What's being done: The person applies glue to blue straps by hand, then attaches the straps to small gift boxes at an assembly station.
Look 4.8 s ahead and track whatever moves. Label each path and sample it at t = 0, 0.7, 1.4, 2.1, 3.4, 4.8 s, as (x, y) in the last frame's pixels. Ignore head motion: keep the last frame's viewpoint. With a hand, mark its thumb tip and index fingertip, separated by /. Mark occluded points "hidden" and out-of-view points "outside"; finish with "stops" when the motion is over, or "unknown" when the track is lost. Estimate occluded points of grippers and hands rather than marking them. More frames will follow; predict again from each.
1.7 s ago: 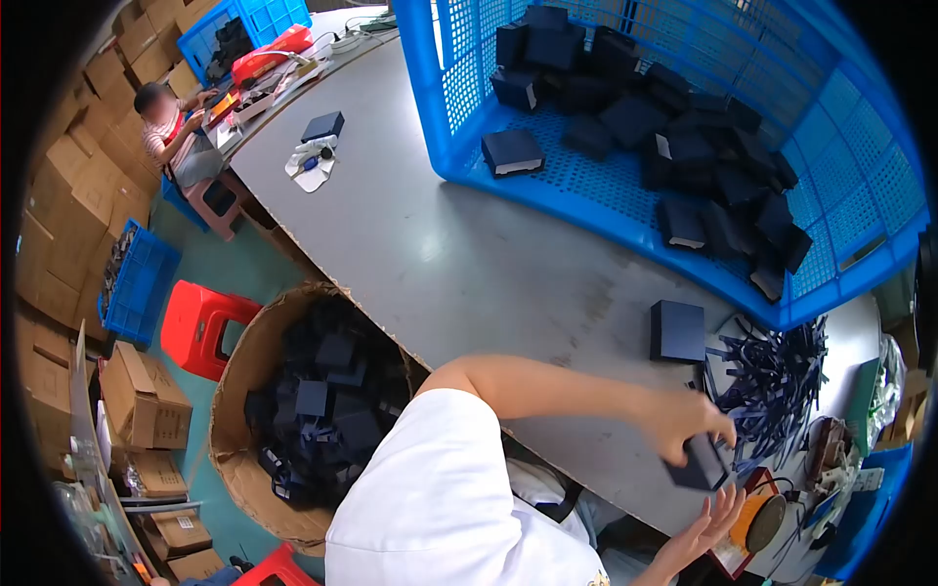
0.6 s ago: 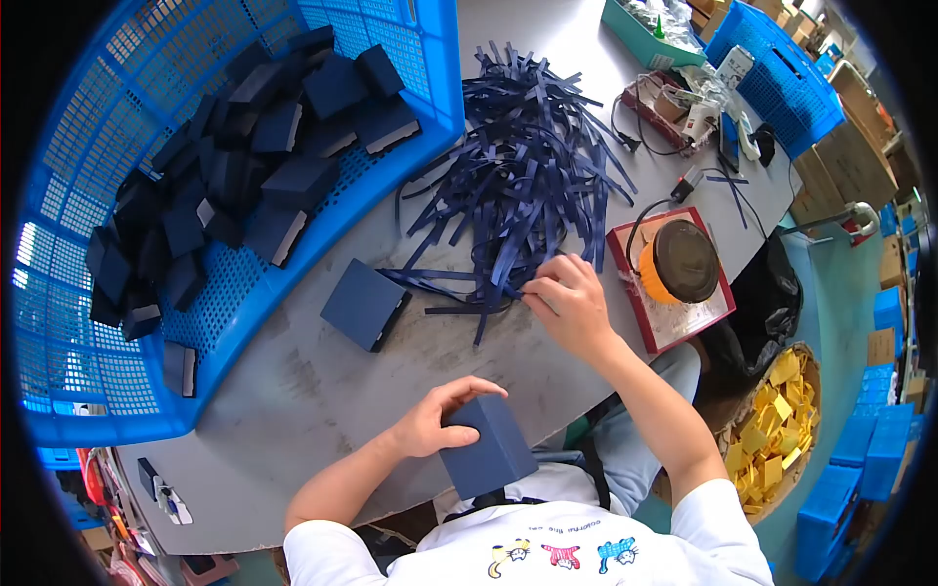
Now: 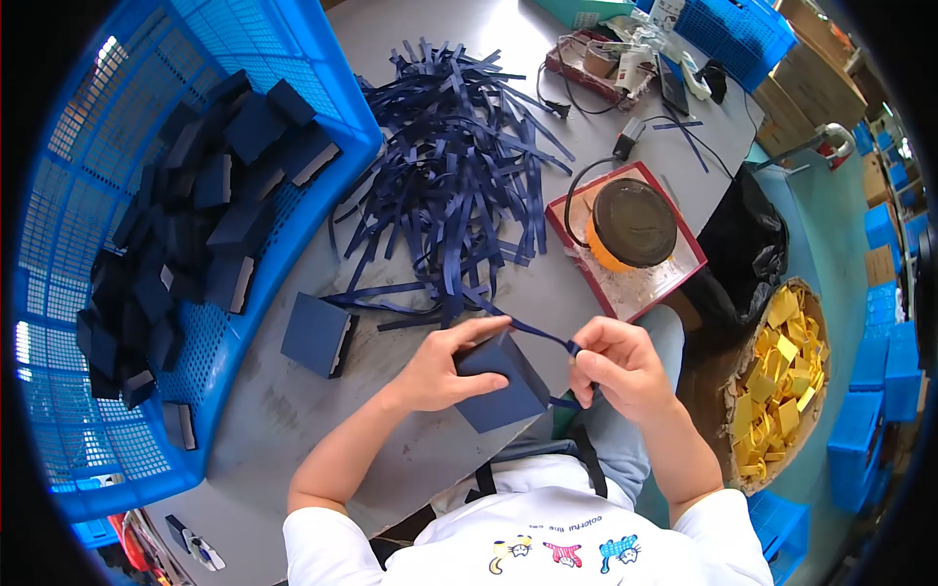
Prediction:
navy gift box: (500, 384) (488, 447) (487, 461) (473, 443) (495, 418) (590, 425)
navy ribbon strap: (564, 344) (521, 377) (507, 368) (469, 361) (589, 353) (648, 329)
navy ribbon strap: hidden (496, 325) (495, 331) (513, 361) stops
left hand: (506, 390)/(515, 320) (512, 396)/(525, 394) (500, 402)/(515, 394) (475, 386)/(485, 391) (486, 377)/(511, 355) (587, 423)/(606, 399)
right hand: (584, 358)/(579, 358) (607, 356)/(598, 319) (512, 390)/(533, 383) (527, 289)/(539, 270) (622, 322)/(612, 307) (673, 253)/(672, 267)

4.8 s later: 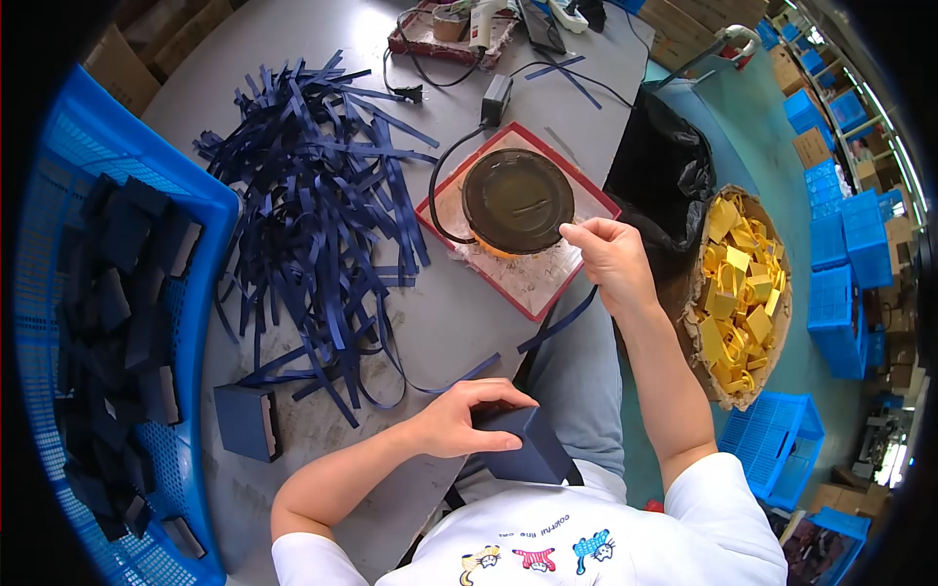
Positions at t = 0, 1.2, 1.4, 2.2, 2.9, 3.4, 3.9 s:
navy gift box: (528, 445) (439, 380) (436, 385) (432, 389) (436, 398) (457, 393) (465, 373)
navy ribbon strap: (564, 321) (553, 431) (535, 432) (519, 426) (513, 392) (567, 350) (589, 325)
left hand: (523, 446)/(538, 411) (406, 344)/(411, 294) (406, 358)/(401, 294) (404, 370)/(388, 295) (432, 424)/(415, 338) (453, 414)/(456, 329) (462, 393)/(457, 318)
right hand: (571, 225)/(575, 240) (533, 449)/(552, 446) (506, 442)/(523, 444) (488, 427)/(504, 421) (629, 335)/(605, 350) (649, 295)/(618, 295) (634, 241)/(620, 248)

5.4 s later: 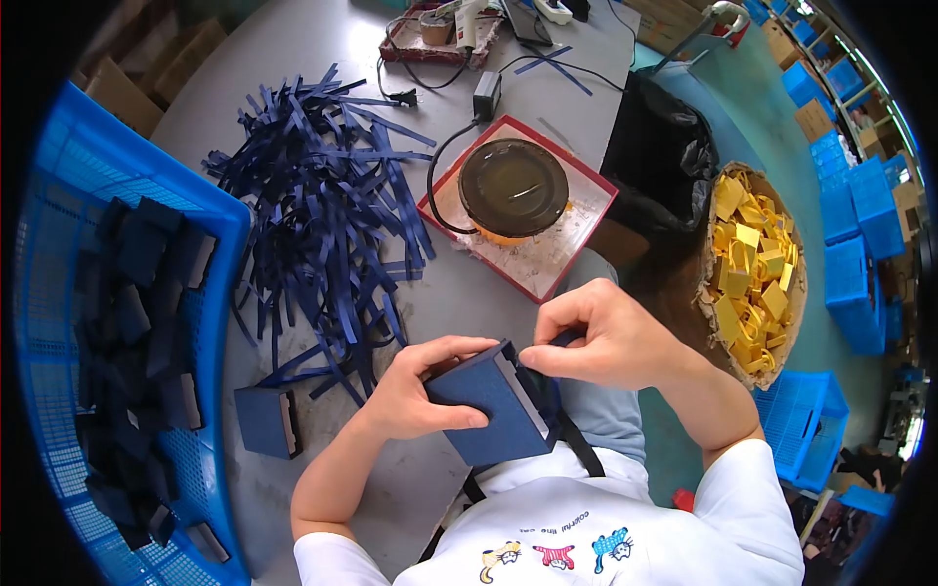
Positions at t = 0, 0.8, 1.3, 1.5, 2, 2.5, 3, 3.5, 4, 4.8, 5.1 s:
navy gift box: (492, 406) (497, 411) (503, 372) (507, 375) (538, 412) (604, 456) (625, 479) (623, 476) (620, 493) (579, 456) (586, 463)
navy ribbon strap: (557, 352) (549, 353) (535, 272) (546, 272) (550, 322) (644, 382) (652, 431) (643, 426) (626, 475) (580, 432) (590, 451)
left hand: (490, 420)/(498, 344) (497, 424)/(502, 352) (502, 391)/(486, 333) (503, 393)/(488, 336) (507, 387)/(503, 362) (588, 366)/(582, 371) (620, 396)/(611, 405) (645, 398)/(651, 371) (633, 469)/(627, 461) (600, 404)/(611, 424) (600, 422)/(607, 423)
right hand: (538, 358)/(555, 362) (533, 362)/(549, 354) (557, 412)/(561, 389) (554, 412)/(561, 394) (575, 438)/(584, 423) (619, 481)/(623, 470) (636, 496)/(639, 482) (630, 494)/(629, 480) (644, 519)/(643, 508) (627, 456)/(619, 449) (644, 417)/(633, 406)

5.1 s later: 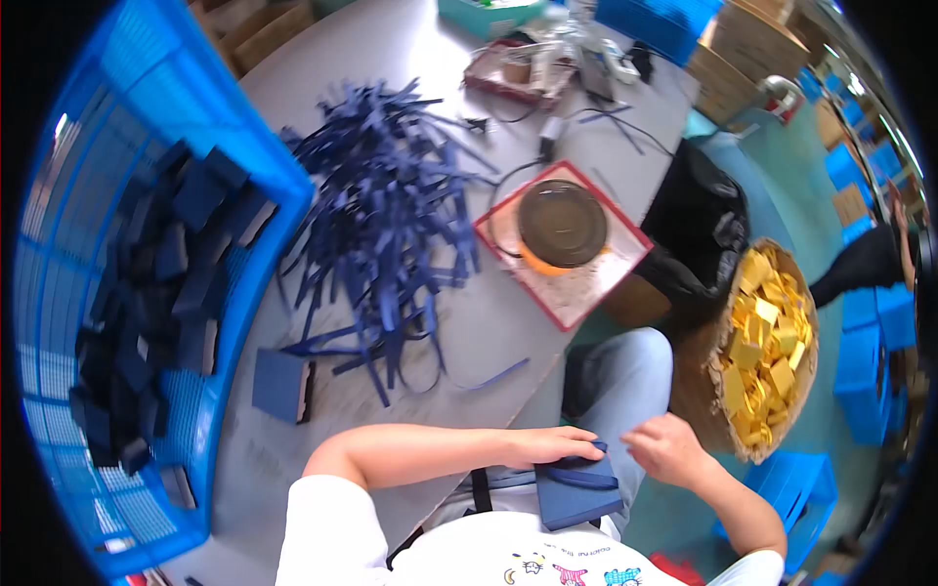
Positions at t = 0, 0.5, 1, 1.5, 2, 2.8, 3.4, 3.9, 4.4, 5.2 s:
navy gift box: (577, 488) (569, 495) (568, 479) (569, 447) (585, 443) (579, 428) (578, 429) (572, 414) (570, 404) (570, 404)
navy ribbon strap: (583, 478) (577, 494) (577, 483) (549, 453) (567, 448) (560, 402) (560, 406) (555, 377) (543, 381) (543, 386)
navy ribbon strap: hidden hidden (533, 334) (629, 363) (604, 361) (625, 312) (615, 295) (639, 344) (658, 411) (635, 412)
navy ribbon strap: (476, 385) (444, 346) (477, 377) stops
left hand: (598, 450)/(603, 456) (597, 472)/(601, 465) (595, 461)/(606, 447) (566, 430)/(610, 396) (584, 432)/(613, 392) (578, 421)/(607, 384) (578, 426)/(605, 387) (572, 395)/(589, 364) (561, 399)/(587, 351) (560, 404)/(586, 351)
right hand: (640, 454)/(631, 441) (444, 361)/(456, 354) (535, 350)/(542, 352) (629, 393)/(632, 393) (629, 394)/(613, 402) (625, 253)/(622, 266) (605, 246)/(606, 261) (652, 288)/(655, 304) (638, 424)/(648, 427) (621, 415)/(632, 414)

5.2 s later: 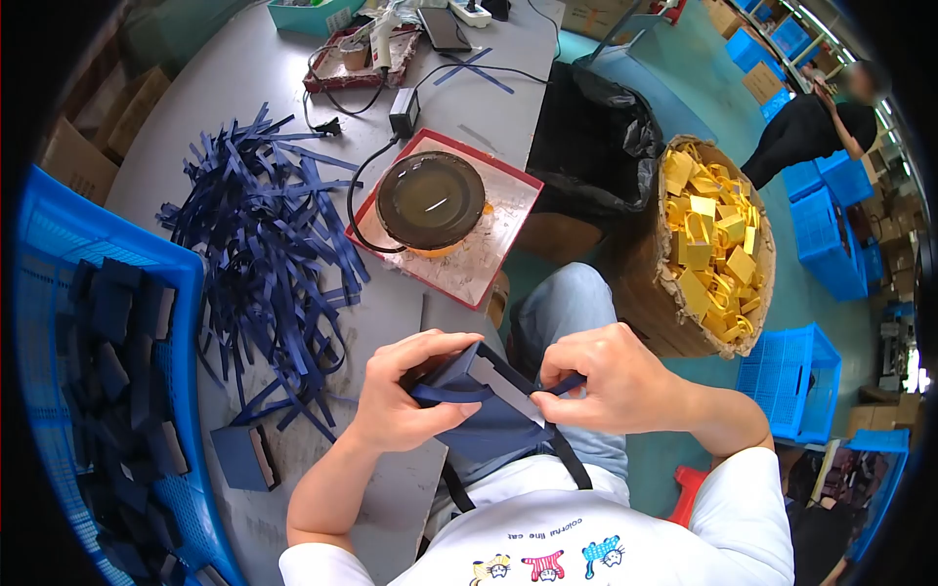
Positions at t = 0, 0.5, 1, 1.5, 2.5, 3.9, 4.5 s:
navy gift box: (484, 403) (518, 433) (529, 455) stops
navy ribbon strap: (447, 394) (491, 394) (516, 425) (525, 436) (527, 432) stops
navy ribbon strap: (566, 385) (570, 400) (583, 444) (581, 446) (578, 451) (583, 436) (583, 436)
left hand: (475, 406)/(480, 340) (516, 408)/(528, 369) (535, 442)/(545, 406) (547, 449)/(558, 412) (548, 443)/(555, 408) stops
right hand: (550, 394)/(564, 388) (666, 313)/(651, 324) (700, 365)/(683, 385) (755, 335)/(731, 352) (720, 358)/(718, 359) (707, 292)/(717, 280) (644, 250)/(644, 246)

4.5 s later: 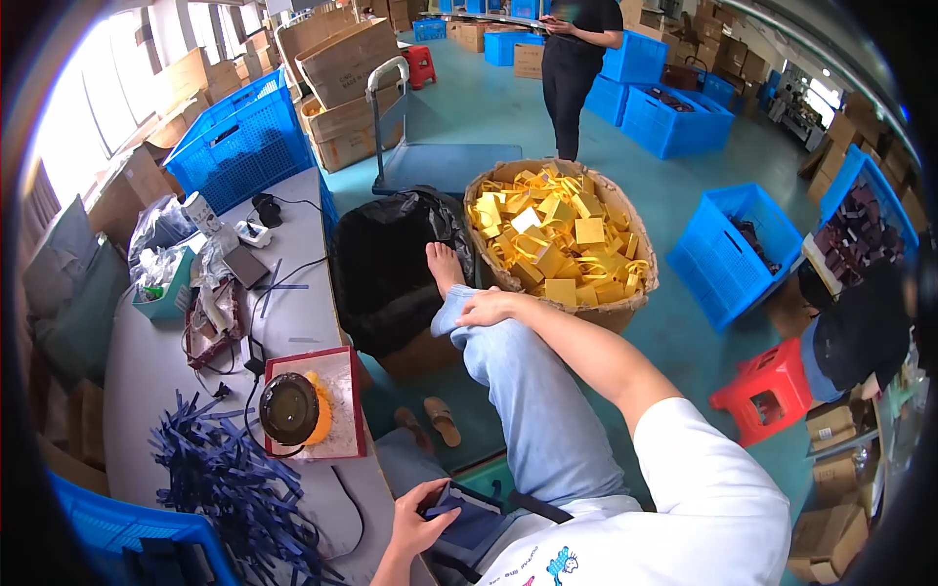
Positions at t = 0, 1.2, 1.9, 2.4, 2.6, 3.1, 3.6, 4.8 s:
navy gift box: (465, 524) hidden hidden hidden (467, 518) (467, 518) (462, 522) (408, 506)
navy ribbon strap: (441, 510) hidden hidden hidden (443, 508) (443, 508) (436, 504) (407, 518)
navy ribbon strap: (495, 489) hidden hidden hidden hidden hidden hidden (452, 421)
right hand: (458, 325)/(467, 316) (455, 323)/(463, 318) (456, 322)/(469, 298) (454, 322)/(462, 308) (455, 322)/(461, 307) (456, 322)/(462, 310) (481, 290)/(483, 295) (473, 343)/(460, 354)

